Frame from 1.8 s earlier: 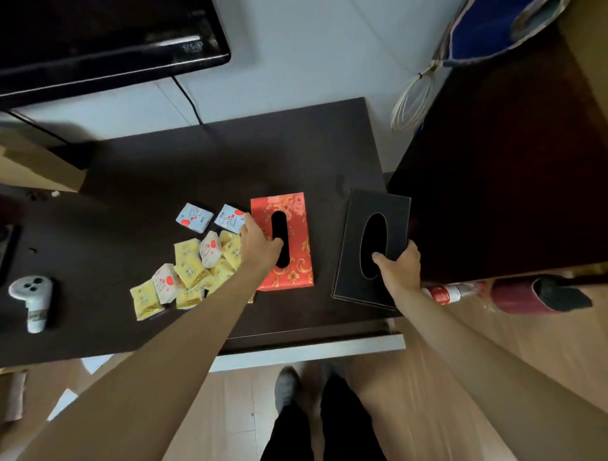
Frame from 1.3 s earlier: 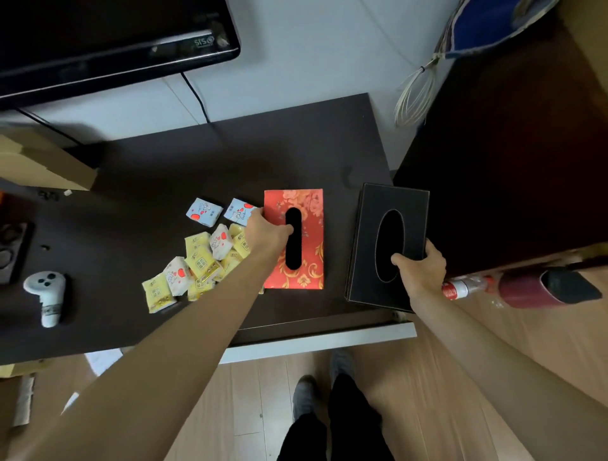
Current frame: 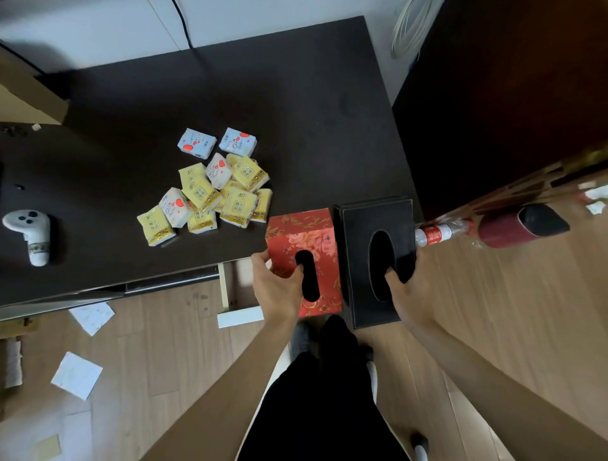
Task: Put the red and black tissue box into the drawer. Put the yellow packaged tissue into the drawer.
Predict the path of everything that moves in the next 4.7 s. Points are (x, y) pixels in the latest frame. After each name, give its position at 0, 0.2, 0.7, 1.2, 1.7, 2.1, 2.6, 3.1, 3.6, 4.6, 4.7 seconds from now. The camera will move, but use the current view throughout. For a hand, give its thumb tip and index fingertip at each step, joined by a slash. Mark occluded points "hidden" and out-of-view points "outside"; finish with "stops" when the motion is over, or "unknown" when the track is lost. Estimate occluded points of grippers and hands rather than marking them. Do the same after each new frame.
red floral tissue box: (306, 266) (312, 291) (315, 327) (304, 321) (307, 323) (335, 321) stops
black tissue box: (380, 262) (378, 258) (373, 301) (360, 301) (383, 299) (383, 301) (383, 301) (371, 305) stops
yellow tissue pack: (238, 206) (238, 206) (238, 206) (238, 206) (238, 206) (238, 206) (238, 206) (238, 206) (246, 219) (265, 278) (263, 277)
yellow tissue pack: (249, 173) (249, 173) (249, 173) (249, 173) (249, 173) (249, 173) (249, 173) (249, 173) (261, 173) (282, 277) (284, 278)
left hand: (304, 259)/(279, 256) (307, 282)/(282, 276) (309, 313)/(285, 307) (298, 307)/(270, 296) (297, 305)/(282, 282) (326, 302)/(314, 278) (321, 297)/(312, 277) (224, 210)/(216, 198) (234, 222)/(234, 203) (263, 300)/(255, 268) (259, 302)/(254, 265)
right hand: (386, 265)/(395, 244) (385, 261)/(400, 234) (384, 309)/(387, 289) (361, 299)/(377, 259) (393, 294)/(379, 251) (393, 294)/(380, 252) (370, 273)/(366, 254) (255, 177)/(264, 162) (263, 180)/(278, 163) (283, 289)/(278, 254) (290, 293)/(274, 256)

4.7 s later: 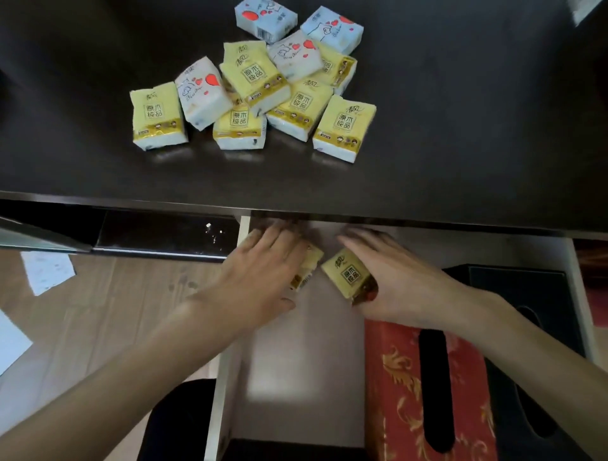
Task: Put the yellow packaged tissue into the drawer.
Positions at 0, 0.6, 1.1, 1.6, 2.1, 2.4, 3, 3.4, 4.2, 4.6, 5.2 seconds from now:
yellow tissue pack: (307, 265) (306, 288) (304, 282) (301, 281) (300, 290) (300, 290) (300, 290) (300, 290) (303, 285) (314, 278) (307, 277)
yellow tissue pack: (348, 275) (346, 286) (339, 280) (336, 281) (337, 299) (337, 299) (337, 299) (337, 299) (336, 284) (342, 282) (348, 279)
yellow tissue pack: (300, 107) (300, 107) (300, 107) (300, 107) (300, 107) (324, 152) (301, 265) (291, 341) (293, 343) (309, 342) (305, 356)
yellow tissue pack: (344, 128) (344, 128) (344, 128) (344, 128) (344, 128) (387, 159) (362, 280) (336, 348) (342, 340) (348, 345) (342, 355)
left hand: (288, 306)/(298, 241) (311, 320)/(306, 263) (304, 305)/(305, 255) (304, 308)/(308, 245) (314, 176)/(312, 134) (325, 199)/(327, 164) (312, 325)/(315, 254) (296, 378)/(301, 320) (295, 325)/(291, 293) (313, 324)/(314, 287) (235, 201)/(241, 174)
right hand: (353, 303)/(337, 233) (356, 319)/(333, 259) (329, 296)/(346, 265) (316, 294)/(336, 243) (344, 166)/(349, 114) (382, 187)/(396, 169) (358, 308)/(356, 263) (334, 372)/(334, 334) (334, 349)/(337, 276) (335, 339)/(347, 290) (309, 207)/(301, 210)

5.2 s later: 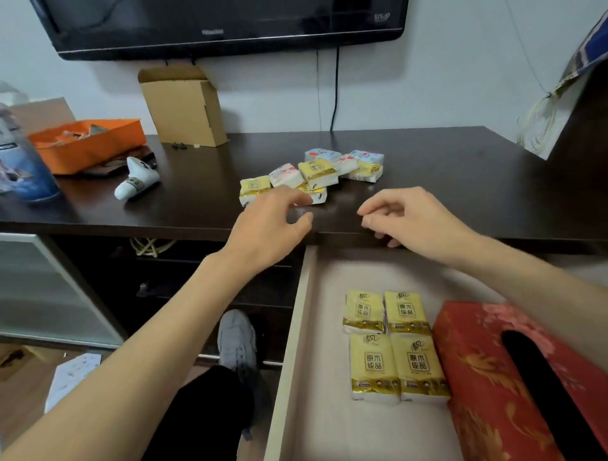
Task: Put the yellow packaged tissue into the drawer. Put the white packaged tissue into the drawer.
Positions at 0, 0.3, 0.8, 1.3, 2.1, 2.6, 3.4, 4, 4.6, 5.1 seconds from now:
yellow tissue pack: (364, 312) (364, 312) (364, 312) (364, 312) (364, 312) (364, 312) (378, 331) (366, 329) stops
yellow tissue pack: (407, 313) (407, 313) (407, 313) (407, 313) (407, 313) (407, 313) (411, 333) stops
yellow tissue pack: (313, 194) (313, 194) (336, 217) (342, 222) (385, 443) (388, 454) outside stops
yellow tissue pack: (318, 172) (318, 172) (384, 206) (387, 214) (437, 444) (441, 458) outside stops
yellow tissue pack: (254, 189) (254, 189) (254, 189) (254, 189) (254, 189) (254, 189) (254, 189) (254, 189) (254, 189) (271, 214)
yellow tissue pack: hidden hidden (312, 173) (312, 173) (312, 173) (312, 173) (312, 173) (312, 173) (312, 173) (330, 191)
left hand: (310, 212)/(314, 200) (300, 207)/(301, 183) (337, 239)/(329, 228) (352, 236)/(333, 227) outside/(359, 434) outside/(371, 440) (379, 337)/(361, 341) (375, 291)/(371, 295) (265, 209)/(257, 193) (280, 226)/(268, 213)
right hand: (364, 218)/(358, 218) (339, 186)/(315, 156) (393, 222)/(387, 201) (387, 230)/(387, 207) outside/(425, 425) (415, 431)/(430, 419) (408, 313)/(406, 323) (404, 268)/(391, 273) (323, 188)/(312, 166) (329, 207)/(330, 205)

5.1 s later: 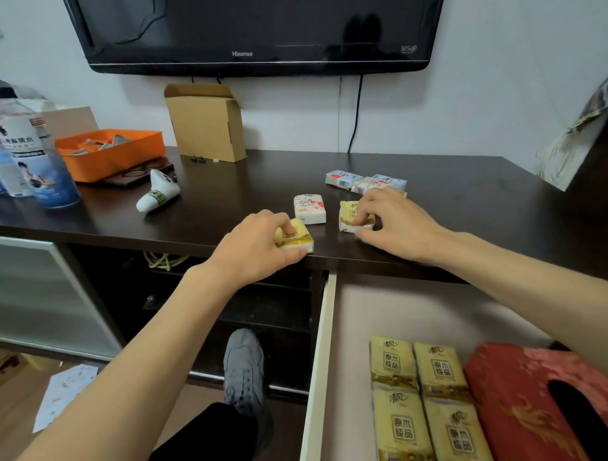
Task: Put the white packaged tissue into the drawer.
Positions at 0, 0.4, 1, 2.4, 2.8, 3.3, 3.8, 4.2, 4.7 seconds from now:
yellow tissue pack: (295, 236) (303, 244) (398, 335) (396, 352) stops
yellow tissue pack: (354, 216) (358, 225) (450, 321) (443, 355) stops
yellow tissue pack: (393, 199) (393, 199) (393, 199) (393, 199) (400, 200) (433, 238) (482, 321) (479, 427) (473, 439)
white tissue pack with red hearts: (310, 208) (310, 208) (310, 208) (310, 208) (329, 218) (358, 238) (417, 364) (429, 437) (425, 438)
left hand: (306, 250)/(294, 235) (314, 258)/(303, 236) (401, 365)/(410, 311) (332, 226)/(319, 206) (341, 228)/(322, 207) (362, 248)/(349, 231) (414, 390)/(417, 333) outside/(427, 391) outside/(418, 390)
right hand: (355, 232)/(355, 230) (353, 237)/(363, 227) (448, 360)/(432, 301) (393, 211)/(402, 192) (395, 214)/(402, 191) (428, 256)/(429, 235) (469, 354)/(458, 305) outside/(446, 385) outside/(446, 400)

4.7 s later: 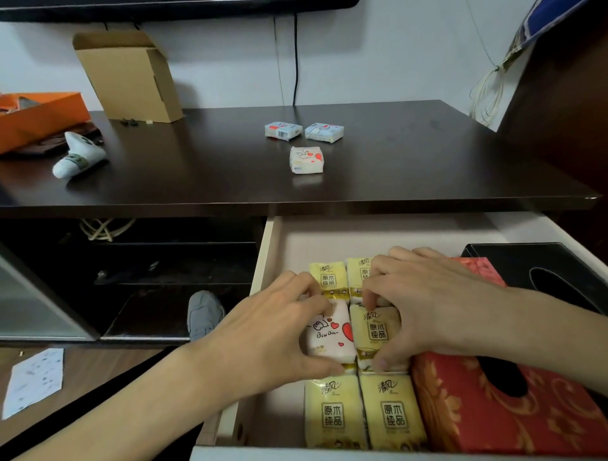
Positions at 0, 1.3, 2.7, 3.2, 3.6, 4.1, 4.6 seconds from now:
pale blue tissue pack with red hearts: (283, 130) (288, 129) (278, 176) (334, 371) (342, 401) (340, 408) (337, 405)
pale blue tissue pack with red hearts: (324, 132) (319, 130) (354, 167) (387, 357) (391, 380) (396, 407) (398, 407)
left hand: (348, 369)/(339, 305) (294, 137)/(277, 118) (287, 187)/(270, 176) (356, 438)/(324, 360) (361, 450)/(339, 385) (352, 419)/(346, 398) (296, 233)/(300, 236)
right hand: (366, 375)/(365, 310) (319, 139)/(316, 122) (354, 182)/(354, 162) (398, 372)/(377, 319) unknown

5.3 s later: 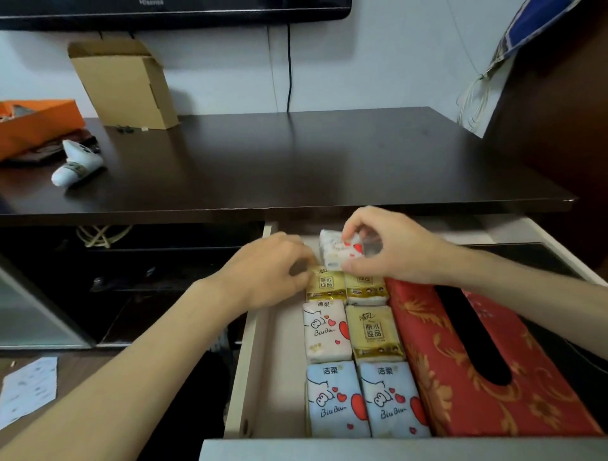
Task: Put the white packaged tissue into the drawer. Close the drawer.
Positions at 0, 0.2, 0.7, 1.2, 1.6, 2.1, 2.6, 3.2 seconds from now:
drawer with silver handle: (413, 333) (413, 333) (413, 333) (448, 331) (420, 285) (418, 256) (406, 246) (385, 236)
white tissue pack with red hearts: (340, 249) (326, 276) (329, 281) (329, 281) (329, 281) (329, 281) hidden hidden
left hand: (316, 272)/(318, 263) (289, 264)/(294, 266) (275, 313)/(288, 305) outside/(317, 376) (336, 375)/(311, 317) (320, 293)/(302, 260) (317, 325)/(291, 273) (318, 275)/(301, 225)
right hand: (343, 267)/(344, 241) (327, 291)/(330, 267) (366, 280)/(357, 285) outside/(528, 370) (484, 393)/(481, 298) (471, 305)/(484, 256) (476, 298)/(546, 269) (447, 268)/(483, 228)

